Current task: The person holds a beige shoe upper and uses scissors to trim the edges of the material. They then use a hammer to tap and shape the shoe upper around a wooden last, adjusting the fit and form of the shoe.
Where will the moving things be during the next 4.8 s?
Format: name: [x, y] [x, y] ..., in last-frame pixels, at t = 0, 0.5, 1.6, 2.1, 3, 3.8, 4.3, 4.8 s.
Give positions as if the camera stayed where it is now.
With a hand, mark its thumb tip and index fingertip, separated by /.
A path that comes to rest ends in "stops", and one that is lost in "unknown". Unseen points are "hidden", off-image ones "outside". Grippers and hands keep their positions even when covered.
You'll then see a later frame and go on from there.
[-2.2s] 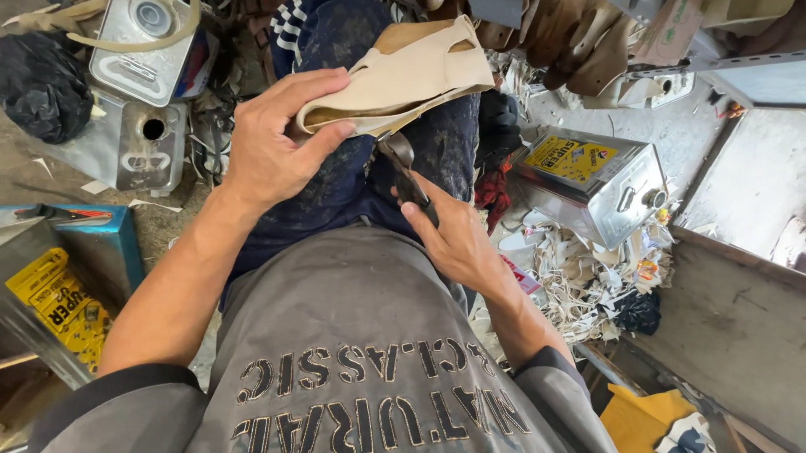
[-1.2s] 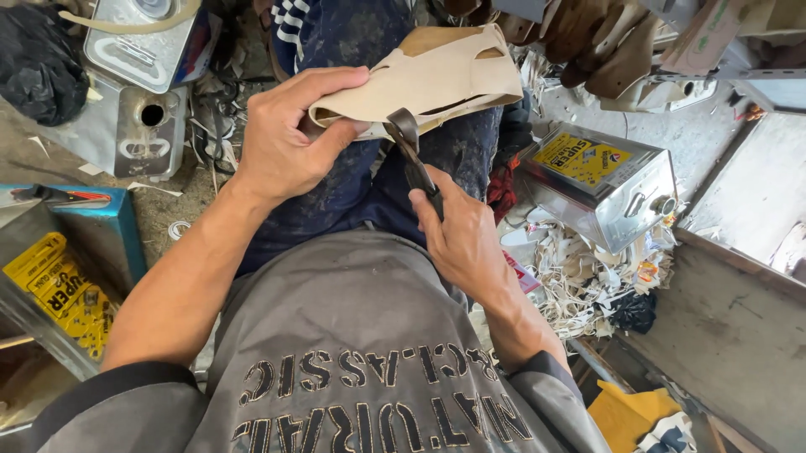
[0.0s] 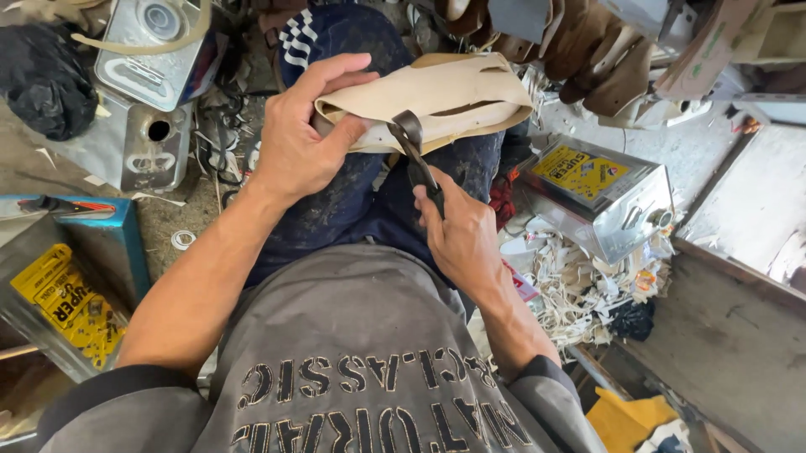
beige shoe upper on wooden last: [426, 101] [428, 96] [449, 94] [450, 98] [416, 124] [446, 190] [450, 146] [415, 147]
black-handled metal pincers: [416, 154] [414, 152] [412, 173] [420, 147] [525, 242] [509, 195] [512, 185] [511, 188]
left hand: [356, 129]/[360, 60] [366, 124]/[362, 55] [400, 121]/[386, 82] [380, 139]/[391, 86] [350, 121]/[447, 86] [399, 189]/[476, 164] [394, 113]/[471, 67] [355, 88]/[440, 85]
right hand: [421, 198]/[421, 170] [420, 186]/[418, 157] [425, 208]/[415, 181] [433, 189]/[433, 150] [455, 256]/[481, 247] [491, 191]/[476, 188] stops

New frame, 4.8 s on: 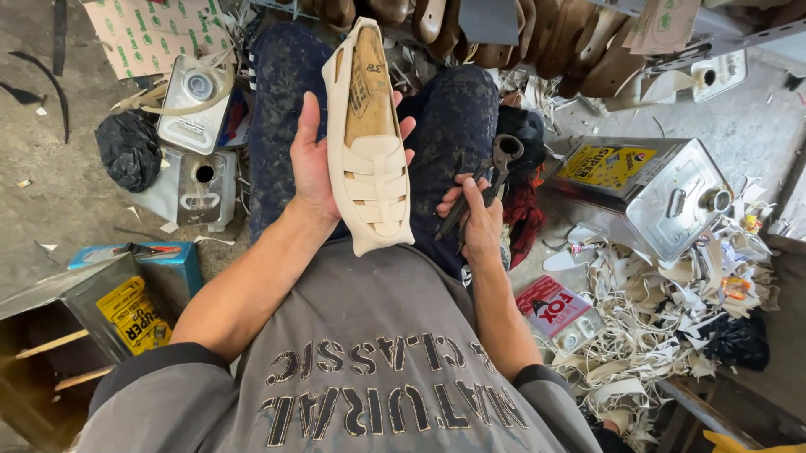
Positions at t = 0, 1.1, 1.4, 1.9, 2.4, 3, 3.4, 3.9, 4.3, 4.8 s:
beige shoe upper on wooden last: [368, 141] [377, 159] [375, 159] [388, 150] [392, 153] [371, 120] [379, 91] [386, 111] [386, 128] [382, 120]
black-handled metal pincers: [492, 179] [490, 175] [492, 173] [474, 98] [481, 86] [476, 116] [405, 194] [408, 201] [421, 224] [393, 207]
left hand: [302, 98]/[379, 88] [320, 112]/[405, 100] [335, 112]/[403, 110] [371, 150]/[358, 143] [417, 98]/[417, 81] [395, 135]/[379, 73] [379, 123]/[364, 69] [379, 151]/[372, 112] [380, 181]/[383, 150] [374, 164]/[371, 128]
right hand: [472, 182]/[460, 181] [471, 179]/[459, 177] [471, 179]/[459, 176] [417, 133]/[444, 118] [426, 122]/[440, 107] [444, 145]/[442, 126] [406, 230]/[383, 196] [425, 256]/[376, 226] [445, 275]/[398, 248] [397, 235]/[389, 215]

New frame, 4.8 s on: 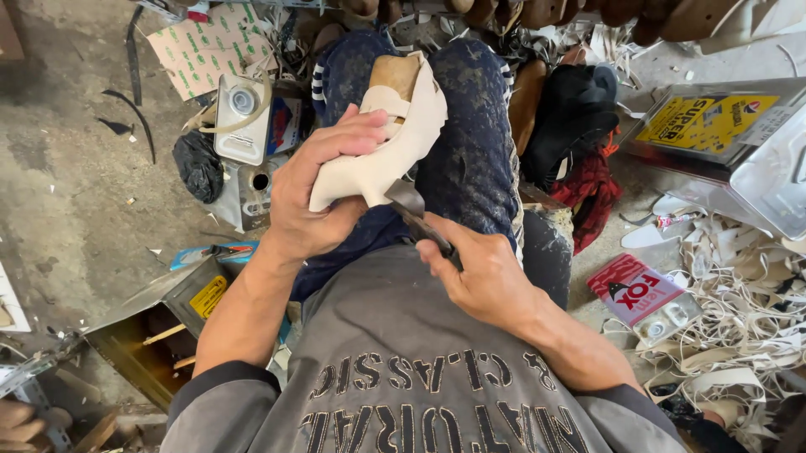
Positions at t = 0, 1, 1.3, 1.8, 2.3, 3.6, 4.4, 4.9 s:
beige shoe upper on wooden last: [388, 132] [384, 131] [374, 132] [377, 136] [378, 129] [365, 114] [377, 138] [378, 132]
black-handled metal pincers: [418, 219] [412, 227] [403, 228] [404, 227] [411, 217] [385, 246] [413, 233] [410, 220]
left hand: [388, 180]/[374, 147] [368, 197]/[360, 148] [358, 188]/[347, 147] [364, 197]/[353, 156] [364, 189]/[344, 144] [358, 155]/[320, 100] [356, 208]/[346, 167] [352, 192]/[340, 149]
right hand: [424, 251]/[416, 227] [420, 259]/[404, 236] [410, 253]/[404, 222] [415, 263]/[393, 263] [416, 236]/[414, 214] [409, 278]/[390, 242] [437, 272]/[412, 268] [416, 241]/[406, 227]

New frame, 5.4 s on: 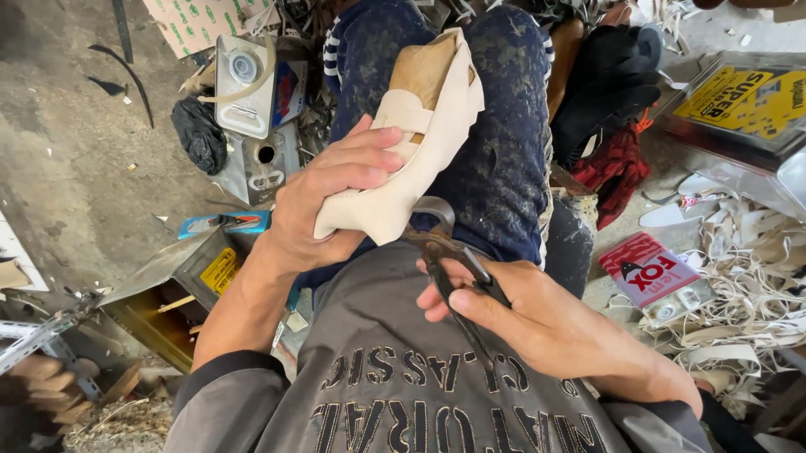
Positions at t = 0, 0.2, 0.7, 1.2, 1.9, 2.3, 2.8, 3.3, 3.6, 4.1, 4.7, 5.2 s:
beige shoe upper on wooden last: [409, 136] [411, 142] [413, 140] [392, 133] [389, 127] [386, 124] [386, 120] [394, 134] [392, 127] [395, 122] stops
black-handled metal pincers: [441, 247] [437, 264] [445, 255] [416, 227] [419, 214] [419, 209] [411, 207] [408, 222] [406, 219] [390, 195] [420, 217] [403, 186]
left hand: [390, 212]/[380, 180] [395, 220]/[383, 186] [402, 217]/[388, 182] [358, 197]/[350, 154] [369, 189]/[336, 137] [370, 186]/[334, 134] [369, 182]/[332, 130] [361, 205]/[337, 152] [350, 180]/[332, 131] [339, 169]/[326, 120] stops
right hand: [459, 301]/[434, 290] [454, 309]/[427, 288] [468, 306]/[426, 287] [431, 258]/[425, 240] [429, 237]/[429, 208] [439, 236]/[431, 205] [430, 227]/[418, 193] [437, 244]/[413, 200] [439, 241]/[415, 195] [411, 226]/[386, 183] [450, 229]/[440, 185] [426, 211]/[414, 197]

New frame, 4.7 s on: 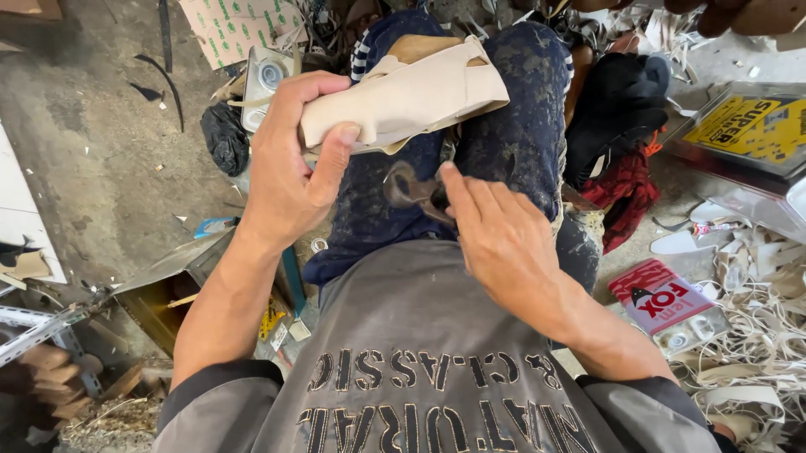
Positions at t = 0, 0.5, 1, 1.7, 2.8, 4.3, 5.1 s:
beige shoe upper on wooden last: [407, 92] [403, 90] [409, 82] [407, 95] [410, 94] [410, 96] [404, 116]
black-handled metal pincers: [426, 195] [411, 162] [412, 173] [413, 168] [411, 181] [404, 167] [503, 247]
left hand: [350, 135]/[341, 88] [346, 132]/[337, 87] [360, 132]/[343, 90] [361, 133]/[341, 93] [368, 142]/[346, 98] [363, 138]/[338, 98] [352, 138]/[334, 104]
right hand: [454, 209]/[446, 163] [431, 188]/[420, 175] [437, 185]/[426, 158] [432, 199]/[415, 166] [433, 198]/[428, 170] [418, 195]/[411, 168] [532, 263]/[529, 221]

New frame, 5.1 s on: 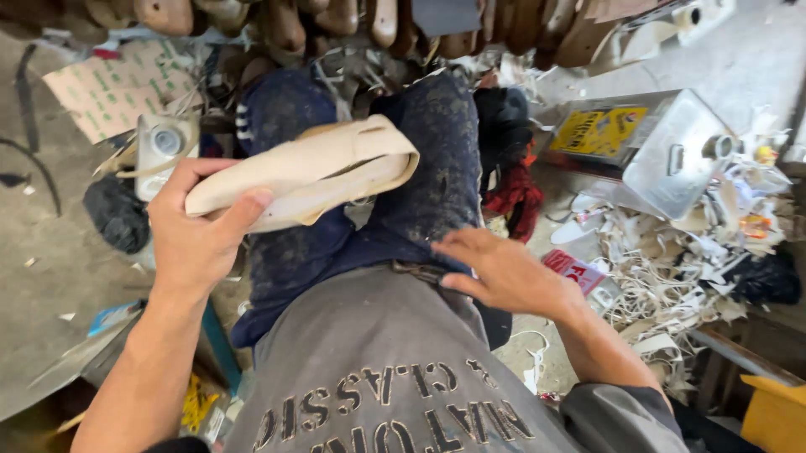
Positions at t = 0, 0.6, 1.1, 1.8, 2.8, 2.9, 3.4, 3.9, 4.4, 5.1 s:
beige shoe upper on wooden last: [306, 174] [337, 189] [334, 184] [339, 184] [320, 201] [315, 203] [317, 209] [284, 176] [256, 159] [305, 179]
black-handled metal pincers: [422, 272] [405, 289] stops
cobbler's hammer with wooden handle: hidden hidden hidden [265, 228] [258, 224] [236, 239] [115, 259] [434, 57] outside outside
left hand: [261, 200]/[237, 173] [300, 189]/[283, 178] [300, 180]/[282, 170] [315, 204]/[294, 167] [302, 235]/[289, 203] [302, 235]/[289, 203] [300, 248]/[289, 209] [315, 203]/[257, 139] [220, 187]/[285, 106] [271, 214]/[325, 126]
right hand: [447, 280]/[437, 244] outside outside [345, 218]/[351, 193] [364, 218]/[363, 213] [362, 230]/[360, 220] [311, 230]/[282, 207] [483, 80]/[489, 57] outside [410, 260]/[427, 241]

